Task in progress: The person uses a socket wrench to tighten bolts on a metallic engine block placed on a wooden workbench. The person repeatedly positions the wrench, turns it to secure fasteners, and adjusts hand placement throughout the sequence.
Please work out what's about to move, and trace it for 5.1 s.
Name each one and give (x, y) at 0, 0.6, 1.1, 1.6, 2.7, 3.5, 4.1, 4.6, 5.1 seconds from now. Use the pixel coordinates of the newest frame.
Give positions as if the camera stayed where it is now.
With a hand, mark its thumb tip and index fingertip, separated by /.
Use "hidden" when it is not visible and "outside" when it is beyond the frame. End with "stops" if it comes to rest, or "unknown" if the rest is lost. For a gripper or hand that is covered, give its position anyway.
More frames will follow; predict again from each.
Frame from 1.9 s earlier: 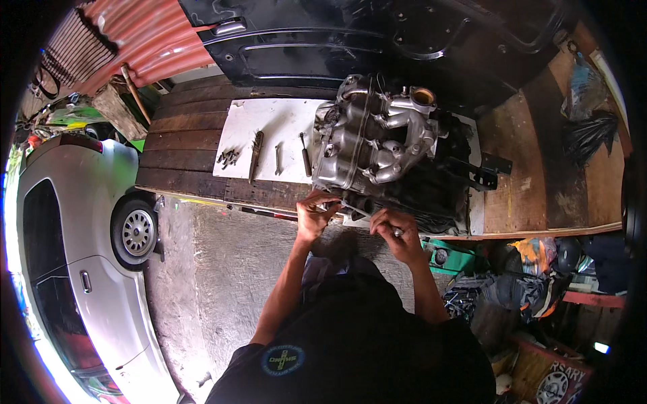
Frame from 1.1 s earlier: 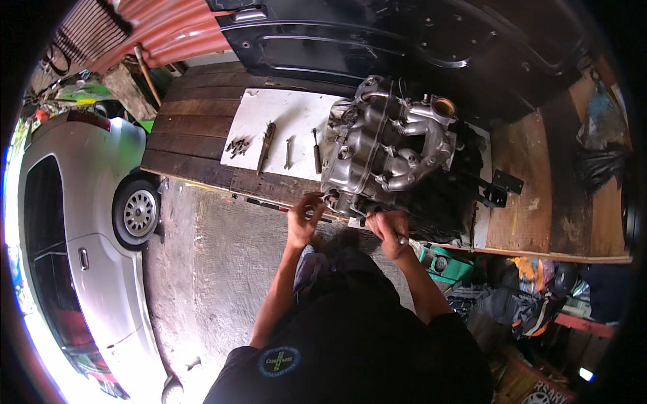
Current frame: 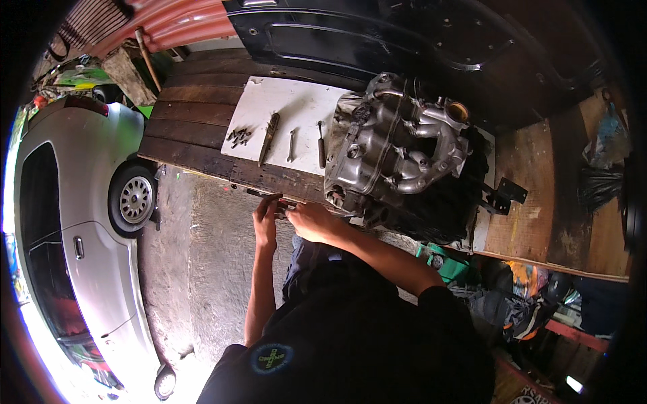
long silver socket wrench: (315, 210) (393, 216) (390, 220) (381, 225) (328, 200) (326, 200) (377, 229) (386, 223) (360, 211)
left hand: (275, 202)/(281, 196) (344, 215)/(344, 197) (353, 213)/(352, 200) (352, 213)/(351, 203) (258, 204)/(263, 197) (251, 211)/(247, 201) (299, 207)/(302, 199) (352, 212)/(352, 198) (348, 209)/(346, 193)
right hand: (299, 222)/(296, 217) (419, 223)/(420, 224) (408, 229)/(409, 231) (393, 236)/(390, 240) (316, 195)/(309, 188) (298, 199)/(303, 201) (378, 235)/(374, 240) (403, 237)/(407, 236) (364, 214)/(358, 207)

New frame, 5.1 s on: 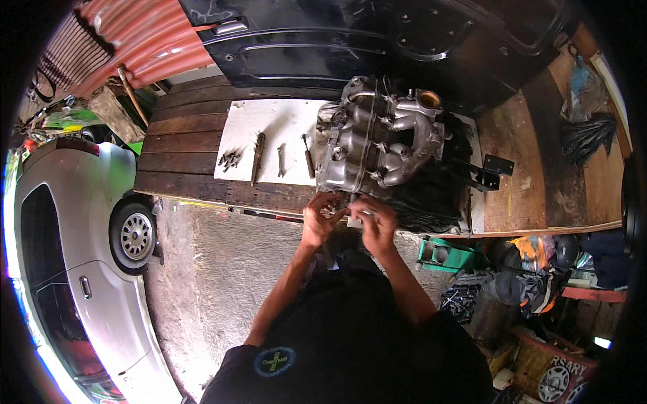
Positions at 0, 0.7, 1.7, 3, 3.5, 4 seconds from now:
long silver socket wrench: (354, 209) (313, 215) (383, 212) (322, 204) (348, 223) (382, 215)
left hand: (343, 211)/(339, 196) (265, 221)/(268, 215) (346, 213)/(344, 203) (252, 212)/(257, 207) (326, 223)/(326, 210) (345, 214)/(343, 206)
right hand: (356, 209)/(350, 203) (300, 226)/(295, 220) (403, 215)/(410, 218) (297, 210)/(293, 201) (349, 227)/(348, 229) (411, 220)/(412, 220)

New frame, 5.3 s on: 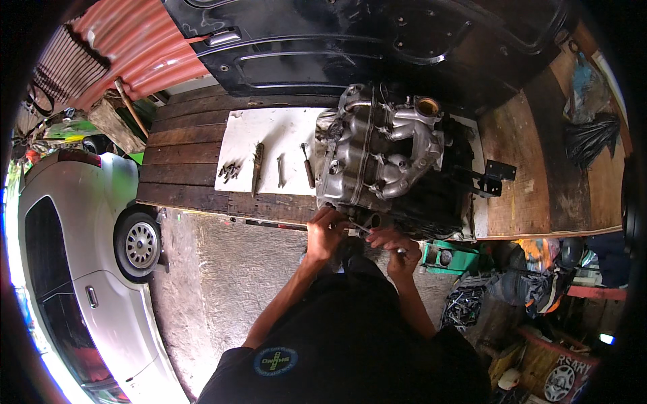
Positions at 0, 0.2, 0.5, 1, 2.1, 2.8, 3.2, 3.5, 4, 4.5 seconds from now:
long silver socket wrench: (371, 233) (373, 232) (342, 222) (318, 218) (381, 238) (375, 232) (315, 220) (322, 221) (316, 220) (322, 219)
left hand: (345, 223)/(342, 218) (345, 222)/(341, 216) (316, 220)/(313, 211) (255, 232)/(258, 227) (346, 237)/(345, 227) (343, 226)/(340, 220) (256, 229)/(260, 224) (234, 244)/(237, 238) (257, 236)/(260, 230) (245, 232)/(249, 226)
right hand: (389, 245)/(388, 244) (395, 243)/(388, 241) (342, 223)/(336, 219) (296, 226)/(293, 220) (408, 243)/(408, 242) (398, 241)/(395, 242) (293, 229)/(279, 213) (293, 225)/(292, 219) (289, 221)/(285, 215) (294, 223)/(291, 216)

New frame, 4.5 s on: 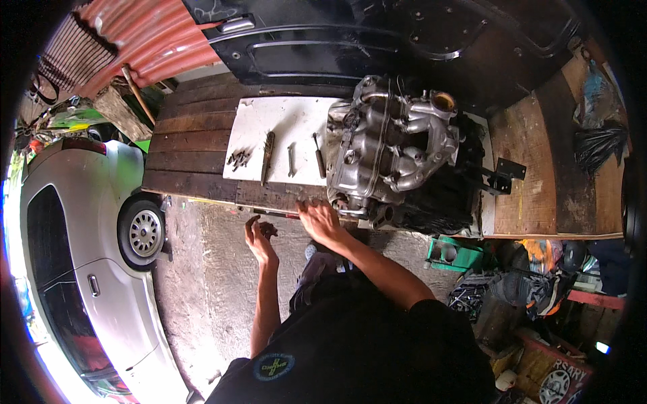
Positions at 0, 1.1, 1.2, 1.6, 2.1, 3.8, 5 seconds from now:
long silver socket wrench: (334, 210) (331, 227) (362, 226) (393, 220) (393, 221) (314, 234) (392, 220)
left hand: (254, 222)/(259, 216) (326, 232)/(328, 225) (345, 227)/(346, 216) (356, 219)/(355, 209) (357, 217)/(356, 211) (324, 236)/(325, 229) (357, 217)/(352, 209)
right hand: (305, 214)/(301, 206) (325, 229)/(314, 222) (361, 230)/(362, 229) (425, 230)/(428, 227) (413, 228)/(414, 229) (304, 242)/(288, 236) (422, 229)/(415, 225)

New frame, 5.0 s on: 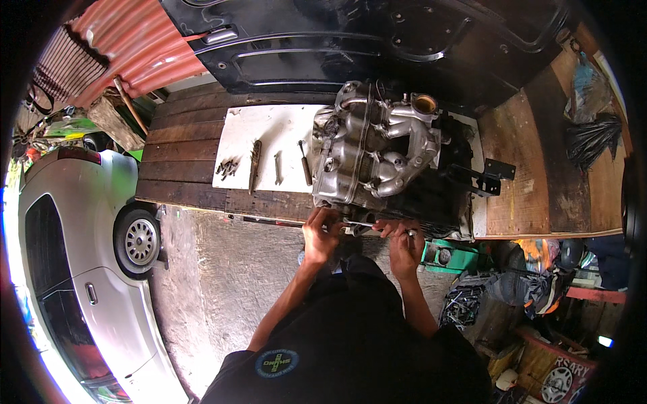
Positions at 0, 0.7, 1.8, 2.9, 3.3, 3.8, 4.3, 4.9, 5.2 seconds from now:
long silver socket wrench: (374, 226) (364, 236) (366, 238) (334, 225) (319, 218) (311, 245) (375, 229) (367, 236) (369, 234)
left hand: (341, 223)/(336, 216) (337, 222)/(336, 218) (335, 220)/(333, 211) (324, 219)/(320, 209) (236, 231)/(236, 224) (315, 241)/(319, 227) (339, 222)/(338, 215) stops
right hand: (403, 235)/(396, 231) (375, 248)/(371, 248) (371, 240)/(368, 253) (327, 218)/(327, 223) (291, 228)/(296, 225) (289, 248)/(297, 249) (418, 234)/(404, 247) (378, 252)/(384, 254) (387, 250)/(386, 254)

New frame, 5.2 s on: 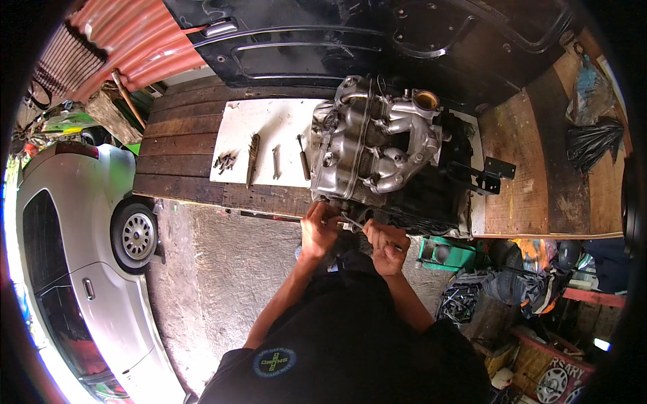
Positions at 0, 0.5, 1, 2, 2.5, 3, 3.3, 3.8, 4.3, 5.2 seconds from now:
long silver socket wrench: (368, 230) (312, 214) (286, 226) (363, 228) (345, 230) (303, 223) (306, 219) (305, 218) (307, 216) (286, 234)
left hand: (338, 218)/(334, 211) (241, 226)/(247, 220) (266, 222)/(274, 217) (337, 220)/(337, 214) (322, 214)/(320, 207) (236, 229)/(235, 223) (258, 222)/(259, 215) (235, 230)/(238, 223) (239, 230)/(242, 224) (285, 242)/(284, 236)
right hand: (386, 247)/(385, 251) (279, 220)/(286, 217) (257, 233)/(261, 227) (369, 240)/(374, 243) (338, 239)/(342, 235) (279, 232)/(285, 228) (278, 225)/(286, 223) (281, 225)/(287, 225) (283, 221)/(288, 225) (265, 242)/(268, 239)

